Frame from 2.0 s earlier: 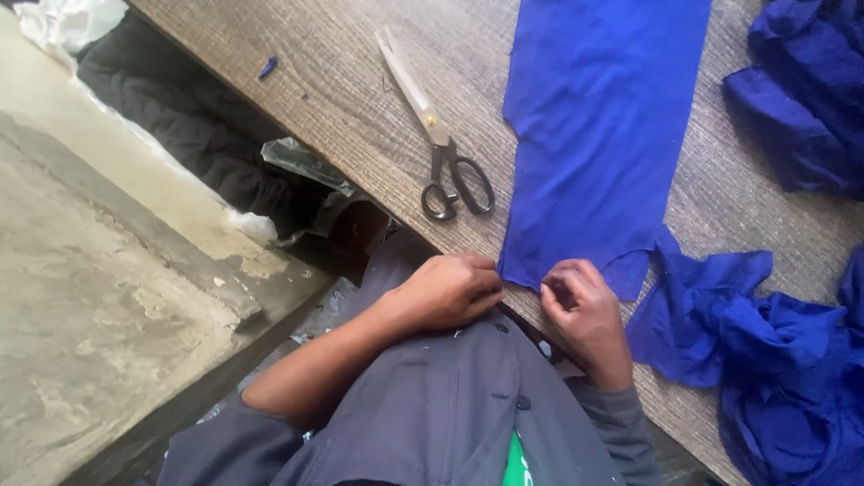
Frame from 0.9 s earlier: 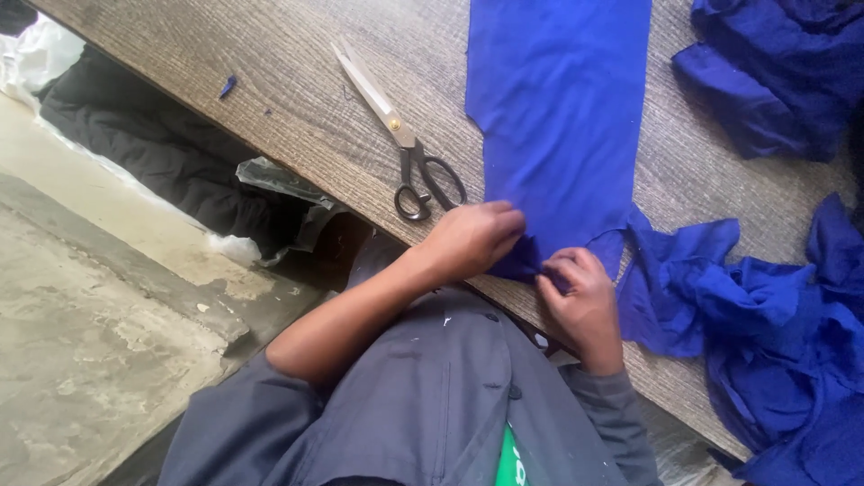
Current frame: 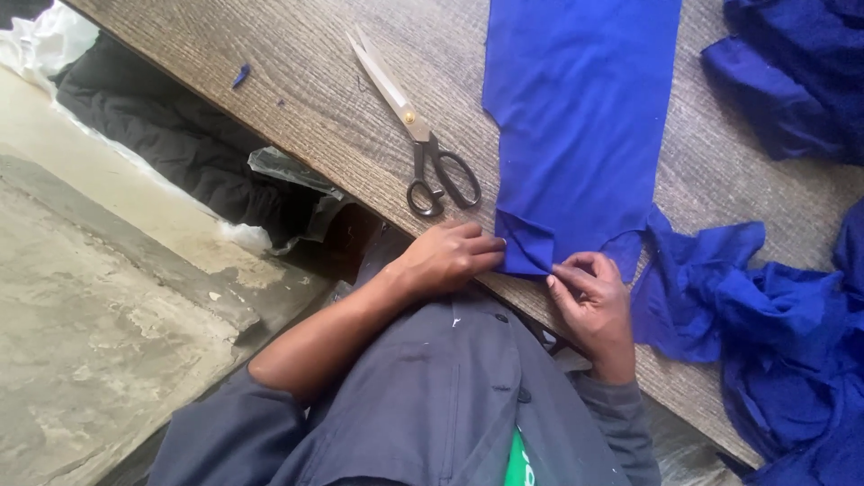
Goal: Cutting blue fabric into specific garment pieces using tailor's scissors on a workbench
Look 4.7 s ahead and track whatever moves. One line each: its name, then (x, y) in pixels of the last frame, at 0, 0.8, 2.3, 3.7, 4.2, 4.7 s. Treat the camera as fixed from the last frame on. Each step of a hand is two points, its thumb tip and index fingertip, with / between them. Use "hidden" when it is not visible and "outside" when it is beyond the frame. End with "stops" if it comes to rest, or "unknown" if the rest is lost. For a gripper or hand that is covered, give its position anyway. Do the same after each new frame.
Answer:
black-handled tailor's scissors: (420, 132) (420, 132) (420, 132) (420, 132) (420, 132) (392, 105)
long wrinkled blue fabric panel: (578, 119) (572, 118) (554, 99) outside outside outside
left hand: (490, 264)/(494, 262) (490, 249)/(500, 250) (509, 226)/(522, 218) (674, 293)/(670, 277) (546, 238)/(544, 246) (407, 114)/(396, 115)
right hand: (553, 278)/(552, 269) (558, 290)/(527, 276) (530, 248)/(534, 240) unknown

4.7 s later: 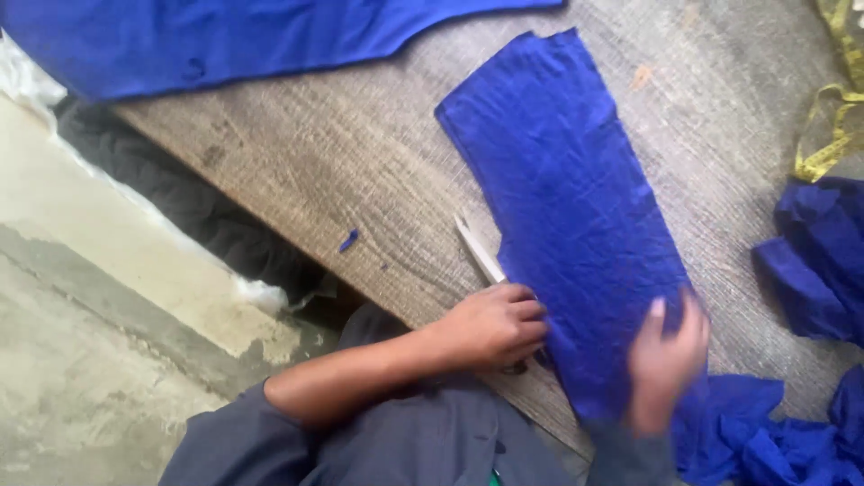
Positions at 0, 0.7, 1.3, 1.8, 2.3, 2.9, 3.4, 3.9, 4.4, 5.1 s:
black-handled tailor's scissors: (494, 281) (418, 273) (407, 279) stops
long wrinkled blue fabric panel: (581, 236) (599, 207) (643, 256) (616, 260) (600, 248) (600, 248) (600, 248) (562, 238) (556, 254) (594, 253)
loose bunch of blue fabric offcuts: (769, 439) (769, 439) (769, 439) hidden hidden (840, 480) outside stops
left hand: (544, 345)/(530, 338) (481, 301)/(481, 270) (562, 193)/(571, 122) (491, 183)/(515, 156) (342, 64)/(363, 55) (504, 188)/(474, 115) (495, 182)/(465, 102) (482, 176)/(454, 102) stops
right hand: (659, 301)/(682, 287) (647, 318)/(698, 297) (694, 382)/(738, 381) (707, 384)/(746, 379) unknown

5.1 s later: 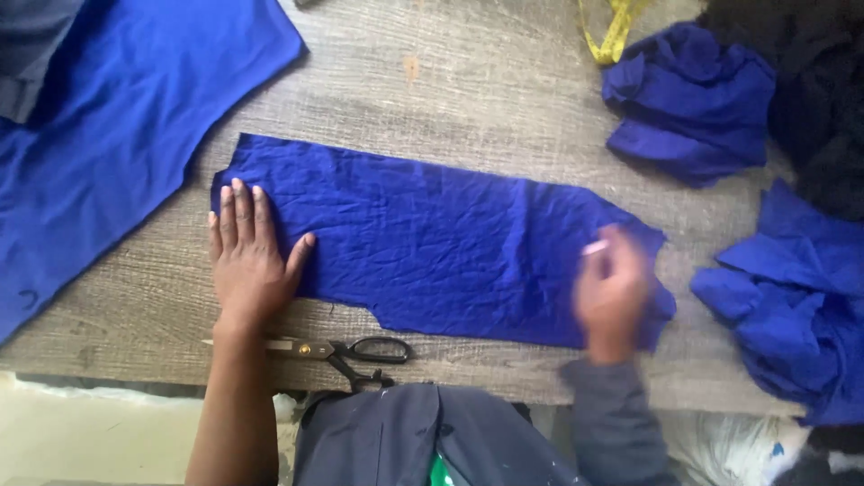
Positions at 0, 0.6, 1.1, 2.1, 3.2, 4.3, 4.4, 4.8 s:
black-handled tailor's scissors: (324, 350) (324, 350) (324, 350) (324, 350) (331, 359) (490, 411) (483, 402) (459, 386)
left hand: (315, 238)/(258, 193) (316, 238)/(269, 192) (321, 240)/(286, 190) (392, 225)/(361, 173) (291, 329)/(280, 299) (365, 349)/(364, 329) (353, 349)/(353, 336) (348, 344)/(344, 345)
right hand: (591, 248)/(597, 232) (503, 268)/(529, 229) (615, 260)/(658, 241) (599, 232)/(639, 228) (346, 410)/(346, 376) (498, 459)/(493, 448) (485, 446)/(486, 442) (458, 430)/(466, 433)

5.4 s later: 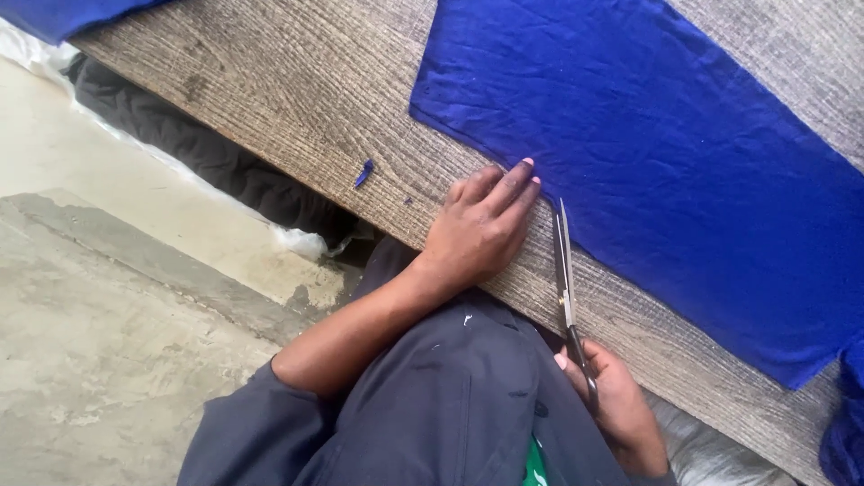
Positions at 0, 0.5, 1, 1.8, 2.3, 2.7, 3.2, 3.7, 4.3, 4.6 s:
black-handled tailor's scissors: (568, 317) (583, 306) (600, 293) (624, 278) (635, 265) (630, 250) (632, 242) (605, 234) (587, 210) (579, 194)
left hand: (527, 216)/(536, 182) (524, 216)/(534, 184) (512, 214)/(517, 185) (545, 214)/(531, 230) (542, 213)/(536, 224) (535, 215)/(533, 230) (532, 219)/(530, 233) (531, 226)/(523, 239) (524, 229)/(514, 241) (525, 229)/(514, 241)
right hand: (555, 358)/(558, 368) (568, 345)/(576, 359) (599, 341)/(615, 352) (633, 329)/(660, 343) (654, 314)/(684, 328) (647, 298)/(687, 302) (652, 293)/(666, 295) (620, 281)/(665, 283) (602, 261)/(641, 263) (598, 242)/(632, 251)

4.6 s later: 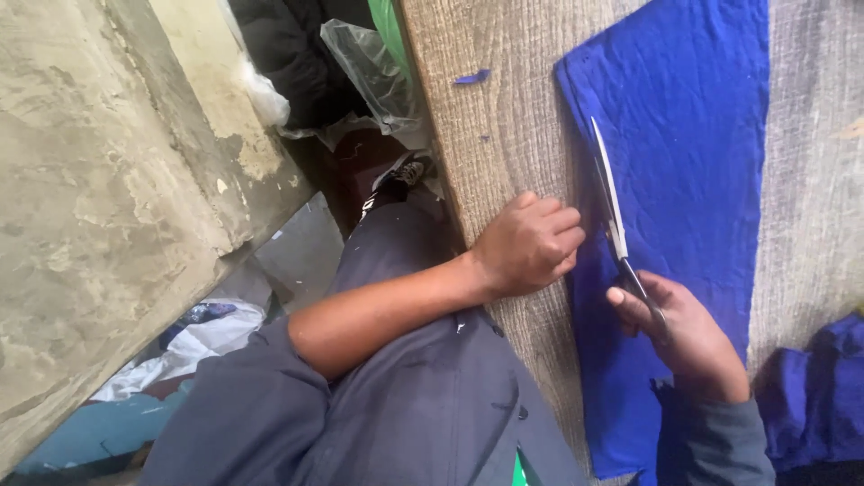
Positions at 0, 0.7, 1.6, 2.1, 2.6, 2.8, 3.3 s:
black-handled tailor's scissors: (620, 248) (619, 220) (611, 191) (593, 250) (582, 349) (571, 373) (556, 411)
small blue fabric scrap: (471, 77) (471, 77) (471, 77) (471, 77) (497, 43) (492, 147) hidden
thin blue fabric strip: hidden hidden (571, 137) (543, 157) (540, 147) (522, 245) hidden
left hand: (575, 245)/(562, 248) (569, 247)/(557, 246) (569, 252)/(565, 245) (534, 253)/(527, 250) (540, 182)/(533, 101) (500, 251)/(517, 217) (377, 335)/(365, 323)
right hand: (610, 295)/(628, 319) (610, 267)/(634, 290) (593, 236)/(615, 261) (577, 305)/(612, 328) (562, 409)/(588, 384) (555, 433)/(577, 412) outside/(646, 481)

